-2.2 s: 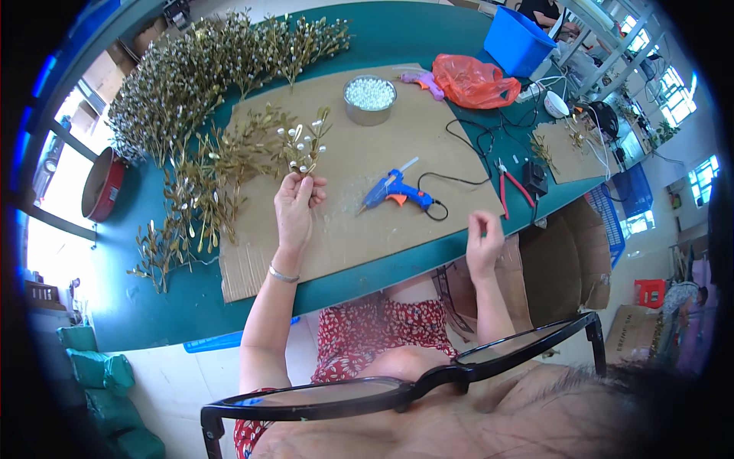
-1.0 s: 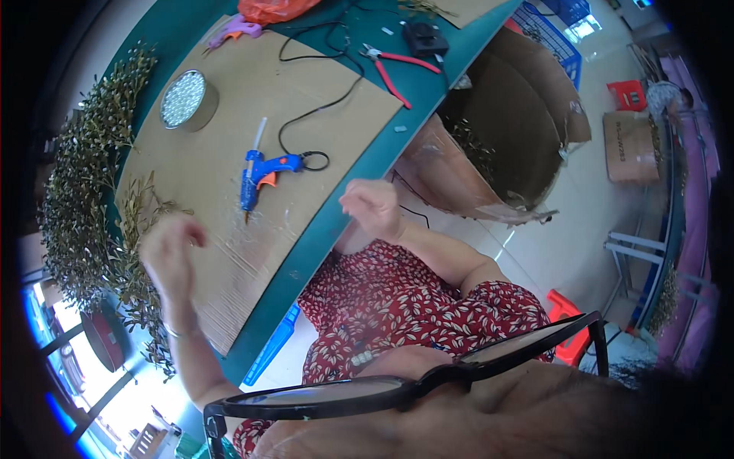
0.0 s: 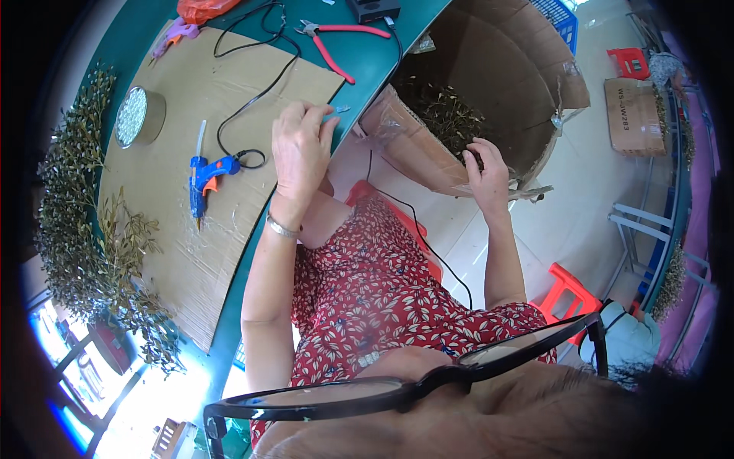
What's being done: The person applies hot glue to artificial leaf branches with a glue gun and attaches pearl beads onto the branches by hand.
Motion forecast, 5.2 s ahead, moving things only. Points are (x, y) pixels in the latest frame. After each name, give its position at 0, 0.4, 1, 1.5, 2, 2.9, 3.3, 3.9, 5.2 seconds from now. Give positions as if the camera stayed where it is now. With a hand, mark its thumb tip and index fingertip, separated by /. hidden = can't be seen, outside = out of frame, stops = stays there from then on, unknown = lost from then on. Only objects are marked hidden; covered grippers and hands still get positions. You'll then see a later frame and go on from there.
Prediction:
small clear glue stick stub: (342, 109) (342, 109) (342, 109) (345, 105) (349, 100) (353, 99) (356, 101) stops
left hand: (335, 124)/(330, 114) (336, 120)/(332, 109) (333, 118)/(332, 111) (333, 113)/(330, 108) (332, 112)/(332, 105) (341, 117)/(332, 110) (343, 111)/(334, 110) (349, 113)/(326, 117) (349, 92)/(326, 114)

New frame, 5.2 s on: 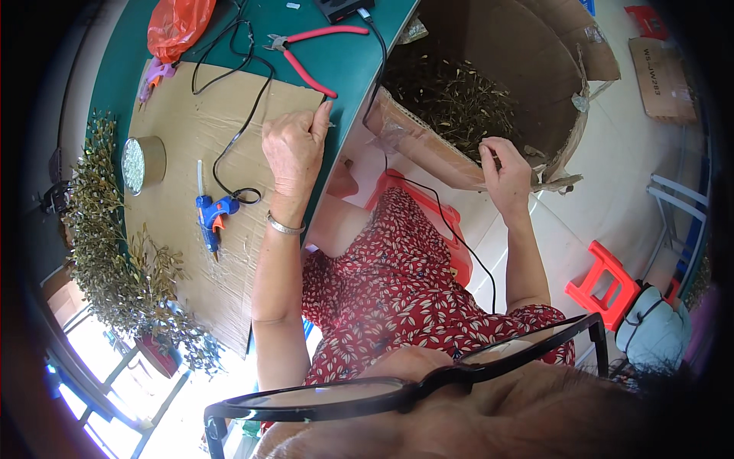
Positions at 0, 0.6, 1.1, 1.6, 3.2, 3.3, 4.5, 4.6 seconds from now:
small clear glue stick stub: (331, 125) (338, 121) (332, 119) (331, 119) (308, 144) stops
left hand: (330, 107)/(312, 134) (323, 126)/(337, 99) (327, 122)/(327, 112) (325, 115)/(322, 103) (179, 369)/(178, 362) (180, 376)/(178, 371) (192, 349)/(196, 346) (194, 344)/(199, 341)
right hand: (486, 149)/(487, 146) (486, 149)/(487, 146) (487, 149)/(487, 146) (486, 148)/(486, 145) (298, 303)/(300, 302) (299, 300)/(303, 301) (226, 318)/(209, 304) (220, 319)/(203, 305)

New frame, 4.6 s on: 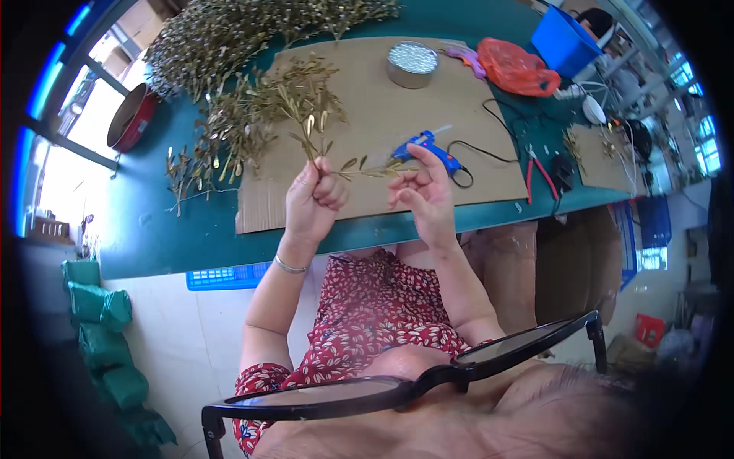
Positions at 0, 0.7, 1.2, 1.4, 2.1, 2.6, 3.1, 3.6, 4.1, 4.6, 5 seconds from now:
gold leaf branch: (318, 145) (399, 175) (399, 168) (398, 164) (349, 117) (347, 126) (366, 133) (366, 133) (367, 133) (342, 119) (341, 122)
blue hot glue gun: (422, 146) (422, 146) (422, 146) (422, 146) (422, 146) (462, 137) (428, 156) (422, 154) (420, 156) (434, 140) (431, 142)
left hand: (298, 161)/(318, 168) (372, 187)/(393, 205) (374, 181)/(395, 194) (376, 175)/(397, 192) (345, 136)/(363, 136) (346, 145)/(360, 140) (361, 154)/(368, 152) unknown
right hand: (403, 194)/(402, 171) (430, 193)/(430, 186) (426, 169)/(422, 167) (421, 171)/(419, 168) (457, 163)/(465, 155) (461, 165)/(456, 156) (431, 189)/(425, 174) (427, 188)/(424, 177) (427, 192)/(424, 177) (452, 161)/(450, 156) (443, 73)/(445, 72)

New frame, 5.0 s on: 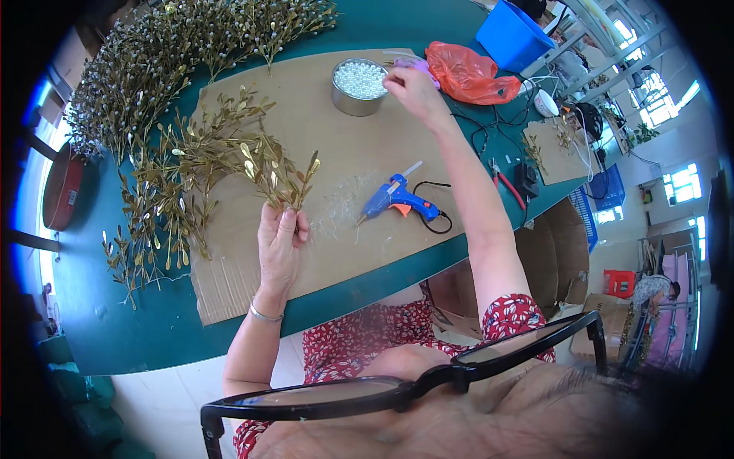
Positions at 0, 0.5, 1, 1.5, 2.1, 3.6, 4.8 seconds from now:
gold leaf branch: (282, 178) (292, 175) (291, 176) (301, 181) (307, 184) (311, 186) (301, 177)
blue hot glue gun: (393, 195) (393, 195) (393, 195) (393, 195) (393, 195) (393, 195) (376, 178)
white pearl bead: hidden hidden hidden (372, 184) (356, 203) (336, 212) (298, 212)
left hand: (290, 207)/(294, 194) (295, 204)/(299, 195) (294, 204)/(299, 197) (303, 209)/(309, 200) (309, 211)/(314, 203) (314, 216)/(307, 197) (298, 208)/(306, 200)
right hand: (388, 90)/(389, 87) (360, 77)/(361, 74) (370, 72)/(366, 69) (381, 185)/(369, 176) (358, 210)/(356, 198) (341, 214)/(340, 206) (388, 210)/(384, 196)

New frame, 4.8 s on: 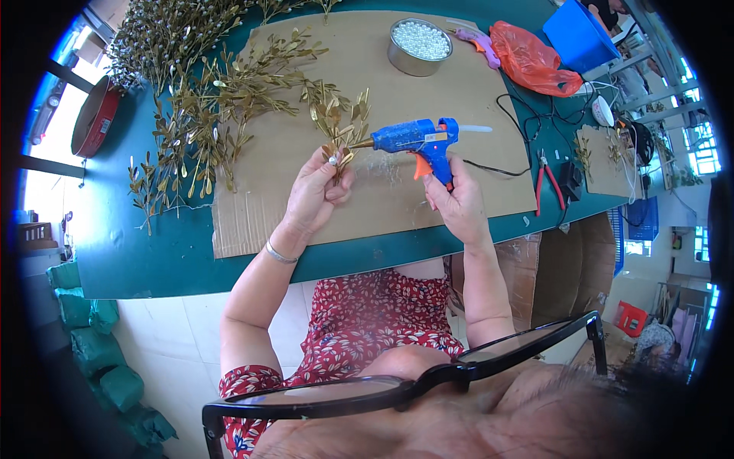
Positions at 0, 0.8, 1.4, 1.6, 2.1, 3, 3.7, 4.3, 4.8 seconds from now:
gold leaf branch: (342, 126) (344, 127) (344, 127) (336, 122) (325, 123) (342, 132) (353, 133) (360, 138) (362, 138)
blue hot glue gun: (421, 139) (418, 135) (420, 138) (446, 133) (443, 145) stops
white pearl bead: (333, 161) (338, 161) (338, 162) (328, 158) (317, 167) (334, 167) (347, 173) (353, 174) (355, 175)
white pearl bead: hidden hidden hidden hidden hidden (425, 107) (396, 160) (379, 158) (373, 160)
left hand: (334, 157)/(343, 151) (337, 158)/(347, 152) (338, 158)/(346, 156) (332, 155)/(340, 149) (320, 159)/(329, 148) (333, 161)/(346, 150) (344, 162)/(352, 161) (351, 164)/(358, 159) (350, 164)/(361, 158)
right hand: (428, 177)/(426, 161) (426, 172)/(426, 159) (429, 175)/(429, 162) (449, 171)/(450, 157) (459, 124)/(458, 119) (432, 105)/(422, 99) (403, 164)/(396, 153) (383, 163)/(379, 150) (379, 161)/(373, 149)

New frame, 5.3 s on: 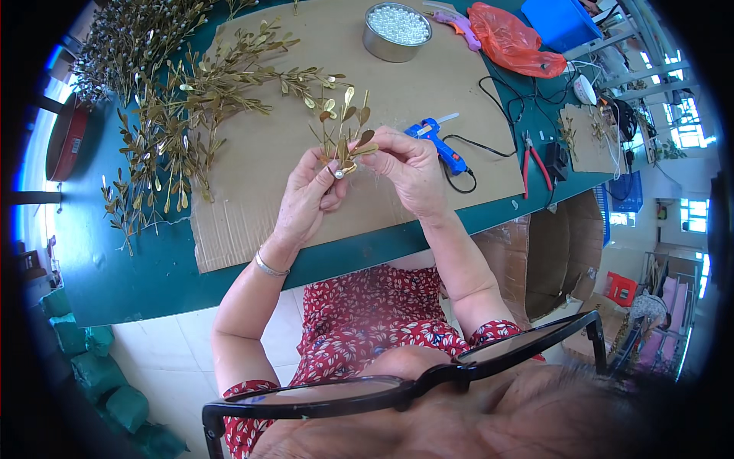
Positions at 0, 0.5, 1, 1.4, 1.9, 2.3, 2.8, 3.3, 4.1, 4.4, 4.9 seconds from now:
gold leaf branch: (344, 134) (346, 135) (350, 136) (350, 137) (350, 136) (350, 137) (349, 137) (336, 132) (310, 115) stops
blue hot glue gun: (428, 134) (428, 134) (428, 134) (428, 134) (428, 134) (428, 134) (428, 134) (428, 134) (484, 148) (448, 152) (442, 146)
white pearl bead: (339, 173) (342, 174) (345, 175) (343, 175) (342, 175) (342, 175) (340, 175) (335, 170) (324, 153) stops
left hand: (333, 163)/(343, 154) (333, 162)/(342, 152) (336, 164)/(342, 156) (336, 164)/(342, 157) (335, 164)/(342, 157) (335, 164)/(341, 157) (335, 165)/(340, 159) (328, 162)/(335, 152) (309, 151)/(316, 141) stops
right hand: (365, 157)/(356, 147) (365, 160)/(358, 146) (368, 164)/(368, 145) (369, 163)/(371, 144) (367, 167)/(368, 148) (367, 163)/(366, 151) (363, 164)/(362, 152) (380, 168)/(380, 146) (458, 182)/(459, 159) (431, 192)/(424, 165) (429, 185)/(422, 164)

